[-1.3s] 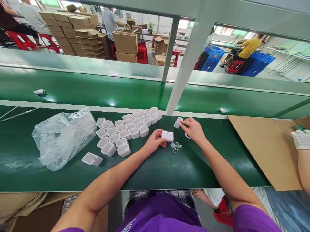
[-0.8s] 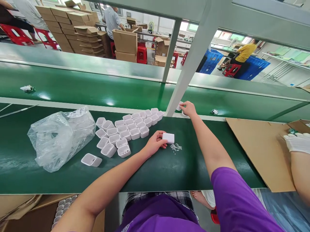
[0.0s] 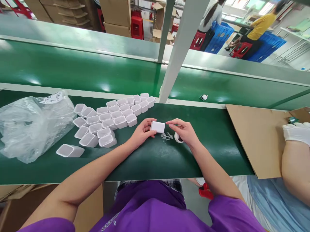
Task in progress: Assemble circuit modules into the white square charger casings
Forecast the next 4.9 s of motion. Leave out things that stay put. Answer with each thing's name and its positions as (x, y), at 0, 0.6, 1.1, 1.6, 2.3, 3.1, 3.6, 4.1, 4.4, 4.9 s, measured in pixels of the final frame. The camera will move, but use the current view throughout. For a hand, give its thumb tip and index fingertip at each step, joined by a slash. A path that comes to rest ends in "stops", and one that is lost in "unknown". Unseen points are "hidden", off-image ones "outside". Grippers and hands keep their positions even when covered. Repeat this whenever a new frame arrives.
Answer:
white charger casing: (145, 88) (93, 83) stops
white charger casing: (158, 127) (158, 130) (158, 133) (160, 132) (161, 133) (163, 138) (164, 139) (162, 135) stops
white tape roll: (179, 137) (177, 141) (176, 143) (178, 142) (177, 141) hidden hidden (174, 140) (177, 139) hidden
left hand: (158, 131)/(156, 121) (160, 133)/(157, 124) (161, 136)/(158, 129) (160, 139)/(161, 124) (161, 141)/(162, 125) (161, 140)/(162, 124) (162, 146)/(163, 126) (162, 138)/(161, 127) (162, 142)/(166, 127) (163, 143)/(166, 126)
right hand: (168, 124)/(165, 124) (166, 130)/(166, 131) (166, 132)/(164, 134) (166, 132)/(166, 133) (167, 129)/(166, 132) (168, 129)/(166, 131) (168, 130)/(166, 133) (167, 130)/(166, 133) (170, 128)/(168, 131) (172, 130)/(168, 132)

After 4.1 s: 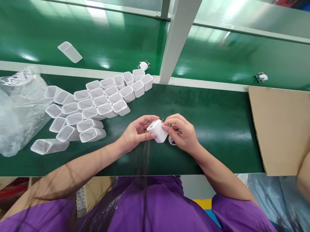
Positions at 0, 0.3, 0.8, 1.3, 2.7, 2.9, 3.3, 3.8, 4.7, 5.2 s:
white charger casing: (157, 131) (159, 132) (158, 130) (158, 131) (147, 131) (149, 134) (151, 136) (151, 139) (151, 137) (150, 135)
white tape roll: (173, 139) (176, 139) hidden hidden (169, 126) (170, 131) (167, 133) (165, 135) (169, 134) (169, 129)
left hand: (158, 135)/(158, 119) (157, 140)/(163, 121) (158, 141)/(163, 119) (158, 138)/(164, 121) (150, 123)/(155, 118) (152, 128)/(155, 122) (155, 131)/(156, 128) (154, 138)/(155, 133) (156, 138)/(158, 128) (158, 138)/(155, 124)
right hand: (165, 125)/(163, 127) (169, 124)/(166, 127) (171, 125)/(166, 128) (169, 126)/(165, 128) (167, 119)/(164, 118) (164, 125)/(168, 123) (163, 129)/(161, 125) (163, 131)/(158, 130) (166, 130)/(162, 125) (165, 125)/(162, 124)

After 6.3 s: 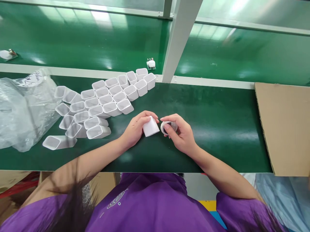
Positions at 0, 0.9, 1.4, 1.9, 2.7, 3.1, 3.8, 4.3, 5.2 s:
white charger casing: (151, 126) hidden hidden hidden (179, 64) (174, 64) (153, 67) stops
white charger casing: (150, 81) (150, 81) (150, 81) (150, 81) (150, 81) (150, 81) (150, 81) (157, 82) (160, 126)
white tape roll: (169, 128) (169, 131) (167, 142) (169, 139) (193, 77) (189, 121) (185, 123) (182, 125) (185, 141)
left hand: (152, 117)/(155, 118) (157, 123)/(158, 114) (160, 139)/(157, 117) (160, 133)/(153, 110) (153, 120)/(157, 109) (153, 119)/(158, 112) (147, 109)/(152, 106) (156, 82)/(156, 84) (165, 133)/(165, 117)
right hand: (165, 124)/(161, 122) (156, 131)/(159, 116) (154, 139)/(152, 119) (155, 133)/(157, 119) (186, 67)/(188, 53) (175, 111)/(174, 111) (171, 115)/(169, 121) (169, 112)/(168, 113) (177, 126)/(171, 127)

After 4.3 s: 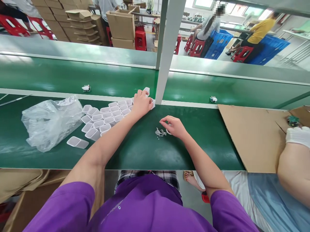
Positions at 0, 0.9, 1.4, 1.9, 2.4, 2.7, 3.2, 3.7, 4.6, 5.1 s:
white charger casing: (152, 103) (154, 127) (153, 126) (154, 124) (152, 122) (152, 121) (150, 125) (149, 124) (156, 109) (165, 94)
white tape roll: (170, 130) (168, 132) (166, 133) (166, 133) (166, 133) (166, 133) (164, 135) (164, 136) (170, 127) (172, 103)
left hand: (151, 103)/(151, 104) (157, 133)/(157, 122) (158, 134)/(152, 124) (160, 134)/(156, 124) (159, 132)/(153, 123) (158, 130)/(155, 122) (155, 126)/(155, 127) (154, 129)/(153, 128) (149, 112)/(155, 123) (149, 119)/(151, 119)
right hand: (160, 121)/(159, 123) (163, 125)/(159, 124) (163, 125)/(158, 126) (162, 124)/(159, 124) (161, 126)/(157, 123) (160, 123)/(156, 122) (155, 125)/(155, 126) (154, 127)/(155, 129) (161, 117)/(166, 110) (166, 96)/(168, 91)

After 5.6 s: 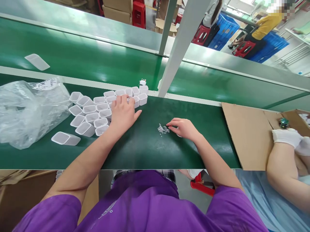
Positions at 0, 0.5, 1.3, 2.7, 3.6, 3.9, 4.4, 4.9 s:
white charger casing: (131, 111) (132, 111) (159, 118) (158, 125) (159, 124) (159, 124) (152, 115) (150, 114)
white tape roll: hidden hidden (174, 134) (173, 135) (174, 133) (174, 133) (165, 145) (166, 148)
left hand: (139, 110)/(135, 103) (132, 113)/(133, 113) (159, 118)/(159, 111) (163, 132)/(155, 124) (166, 131)/(156, 123) (164, 131)/(159, 123) (155, 118)/(156, 107) (152, 116)/(154, 107)
right hand: (169, 126)/(166, 127) (168, 127)/(168, 130) (167, 122)/(165, 124) (169, 123)/(164, 123) (169, 120)/(166, 122) (169, 122)/(165, 123) (159, 132)/(156, 117) (158, 134)/(154, 118)

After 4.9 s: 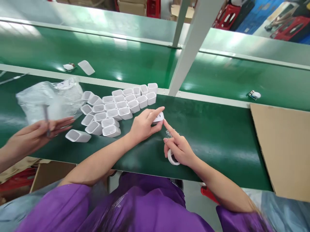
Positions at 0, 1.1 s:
white charger casing: (158, 117) (163, 121)

